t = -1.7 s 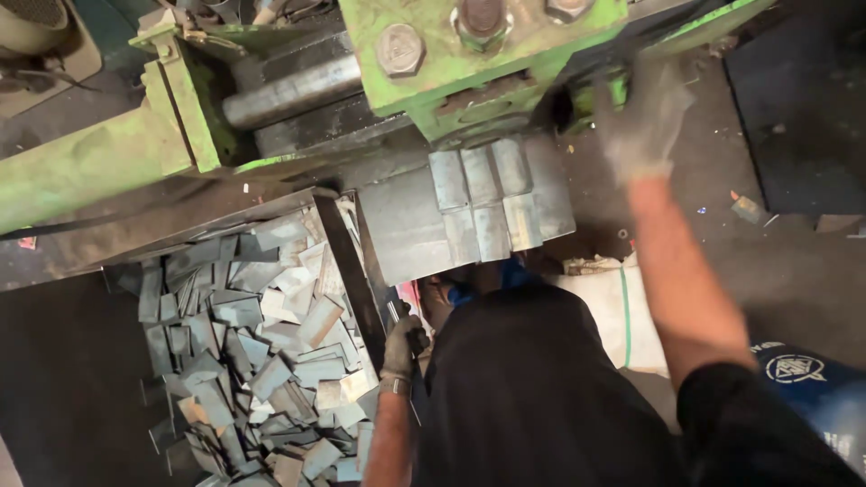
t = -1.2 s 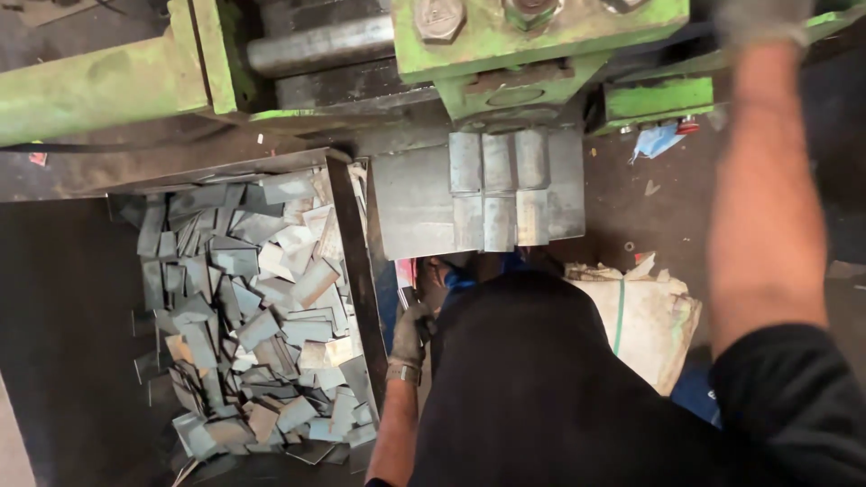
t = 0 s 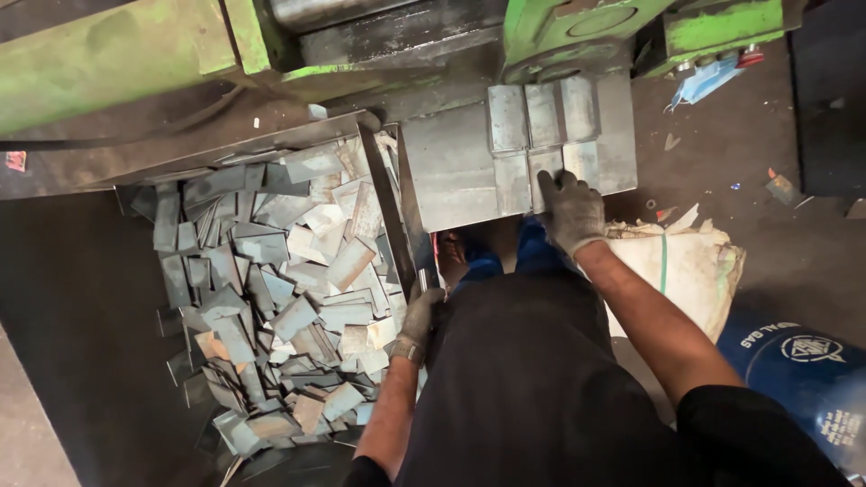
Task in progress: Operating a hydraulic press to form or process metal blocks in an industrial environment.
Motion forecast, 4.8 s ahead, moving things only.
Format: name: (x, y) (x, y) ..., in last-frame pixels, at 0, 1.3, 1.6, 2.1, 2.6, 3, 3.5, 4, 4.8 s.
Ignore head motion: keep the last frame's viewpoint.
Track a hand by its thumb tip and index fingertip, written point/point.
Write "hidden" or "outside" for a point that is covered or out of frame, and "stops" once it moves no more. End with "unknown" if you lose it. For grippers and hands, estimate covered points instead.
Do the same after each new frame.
stamped metal plate: hidden (712, 16) (526, 183) (514, 177) (507, 172) (510, 163) (509, 171) stops
blue-grey metal plates: (425, 283) (431, 256) (448, 252) (433, 265) (433, 269) (433, 270) (438, 269) (534, 238) (680, 195)
left hand: (439, 291)/(435, 275) (450, 260)/(442, 248) (464, 261)/(455, 249) (446, 274)/(440, 259) (445, 277)/(438, 262) (444, 280)/(440, 264) (452, 278)/(448, 259) (525, 224)/(529, 216) (546, 164)/(493, 158)
right hand: (542, 212)/(539, 173) (721, 43)/(730, 34) (544, 191)/(543, 172) (507, 214)/(521, 159) (512, 212)/(502, 176) (486, 201)/(488, 171) (488, 204)/(485, 183) (547, 245)/(535, 184) (674, 220)/(676, 144)

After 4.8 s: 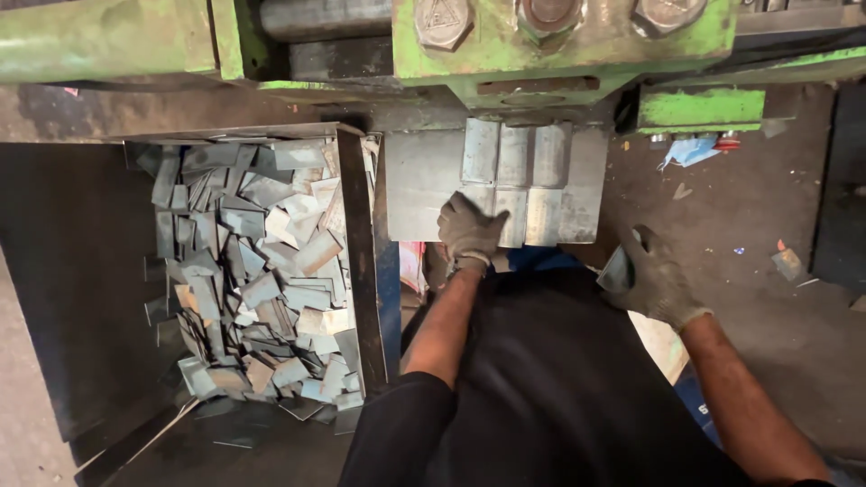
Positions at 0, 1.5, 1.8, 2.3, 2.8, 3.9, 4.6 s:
blue-grey metal plates: (616, 272) outside outside outside outside outside outside
left hand: (503, 212)/(456, 195) (432, 248)/(428, 238) (428, 265)/(426, 258) (436, 257)/(433, 249) (427, 266)/(424, 259) (420, 277)/(416, 267) (420, 275)/(415, 266)
right hand: (606, 295)/(623, 221) (804, 23)/outside (813, 14)/outside (796, 17)/outside (794, 17)/outside outside outside

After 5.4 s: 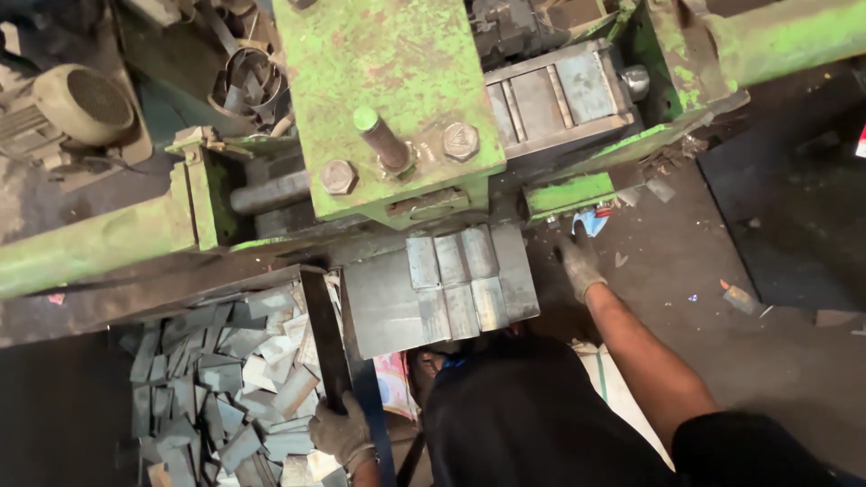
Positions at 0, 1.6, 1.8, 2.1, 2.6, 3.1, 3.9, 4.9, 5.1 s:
small stack of metal blanks: hidden hidden hidden hidden hidden (338, 369) (280, 422) (427, 373) (453, 368)
left hand: (346, 393)/(319, 403) (334, 422)/(331, 428) (293, 427)/(289, 423) (307, 416)/(284, 394) (314, 418)/(289, 402) (351, 383)/(333, 360) (288, 421)/(267, 415) (458, 357)/(466, 348) (479, 351)/(489, 344)

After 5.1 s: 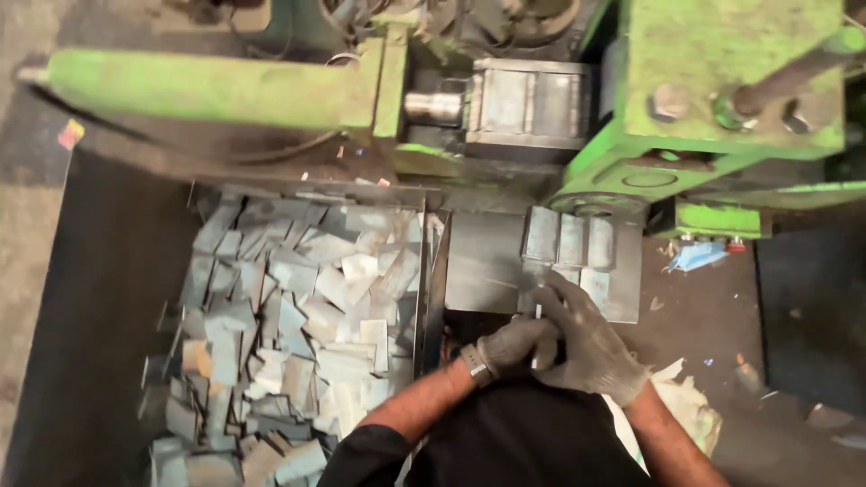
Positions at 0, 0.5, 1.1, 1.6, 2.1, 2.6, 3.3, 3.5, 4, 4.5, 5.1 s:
grey metal plate: (505, 103) (495, 87) (447, 127) (508, 294) (523, 290) (513, 295) (513, 291) stops
dark grey metal plate: (553, 107) (553, 107) (553, 107) (553, 107) (553, 107) (553, 107) (553, 107) (553, 107) (501, 101) (471, 115) (542, 301)
small stack of metal blanks: (539, 334) (649, 375) (666, 362) (663, 337) (674, 351) (656, 374) (653, 400) (647, 392) (654, 393) (654, 409) (655, 407)
left hand: (552, 329)/(561, 325) (515, 111)/(480, 90) (435, 157)/(433, 152) (501, 304)/(497, 306) (537, 319)/(505, 276) (507, 326)/(511, 284) (511, 317)/(508, 274) (507, 213)/(493, 187) (508, 137)/(485, 120) (449, 149)/(444, 144) (530, 329)/(524, 315)
right hand: (539, 370)/(536, 288) (623, 389)/(670, 332) (647, 382)/(667, 325) (654, 359)/(655, 299) (665, 375)/(666, 315) (640, 397)/(656, 340) (628, 413)/(659, 368) (624, 405)/(656, 361) (630, 406)/(664, 363) (631, 418)/(665, 382) (630, 419)/(662, 376)

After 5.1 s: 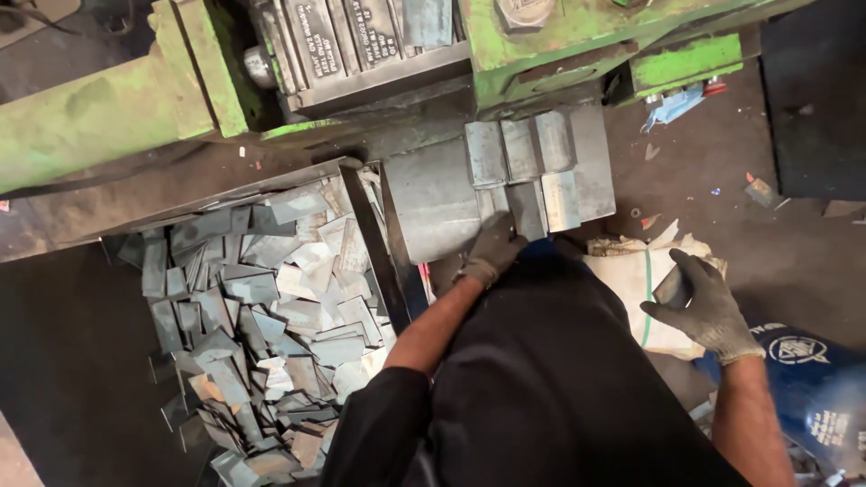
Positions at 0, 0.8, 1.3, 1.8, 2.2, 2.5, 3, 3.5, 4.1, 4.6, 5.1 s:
blue-grey metal plates: (428, 22) (428, 22) (428, 22) (428, 22) outside outside (545, 191) (572, 170) (566, 162) (581, 184) (581, 184)
dark grey metal plate: (526, 210) (528, 196) (526, 194) (536, 194) stops
small stack of metal blanks: (671, 288) (663, 287) (660, 284) (653, 276) (664, 280) (676, 299) (691, 269) (703, 277) (704, 272) (551, 240) (414, 207)
left hand: (524, 238)/(514, 224) (536, 239)/(532, 196) (535, 233)/(525, 194) (442, 91)/(421, 73) (451, 6)/outside (362, 50)/(344, 22) (544, 213)/(532, 197) (575, 208)/(557, 157) (578, 201)/(573, 159) (507, 220)/(523, 204) (402, 192)/(369, 174)
right hand: (646, 309)/(675, 251) (640, 308)/(667, 252) (638, 305)/(662, 249) (632, 297)/(659, 245) (640, 299)/(671, 246) (655, 316)/(686, 266) (674, 294)/(690, 237) (688, 300)/(698, 247) (687, 293)/(698, 238) (558, 273)/(530, 203) (433, 230)/(363, 151)

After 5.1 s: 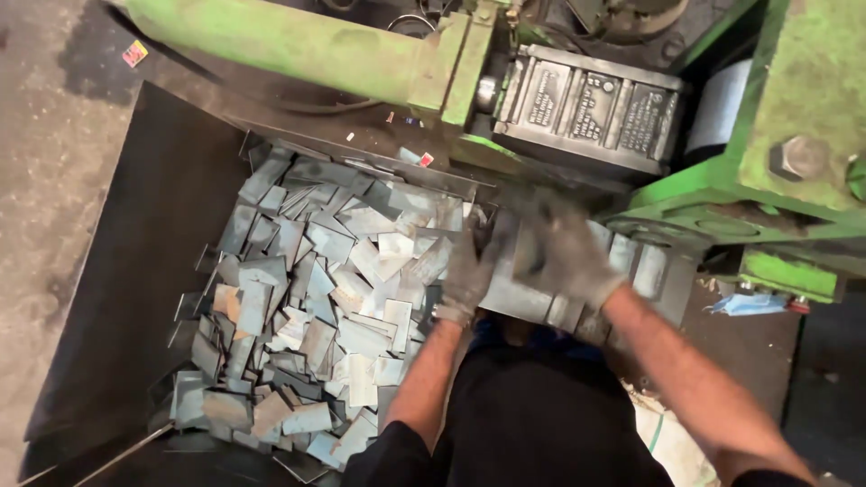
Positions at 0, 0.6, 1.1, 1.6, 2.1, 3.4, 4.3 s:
small stack of metal blanks: (529, 250) (526, 106) (570, 106) (619, 121) (642, 125) (657, 129) hidden
left hand: (495, 243)/(476, 216) (483, 253)/(457, 226) (487, 253)/(460, 226) (485, 251)/(460, 225) (485, 251)/(459, 223) (493, 244)/(471, 227) (463, 303)/(437, 284)
right hand: (517, 280)/(511, 193) (523, 147)/(526, 63) (561, 144)/(571, 55) (606, 161)/(626, 77) (636, 137)/(630, 108) (581, 301)/(579, 287) (769, 291)/(761, 286)

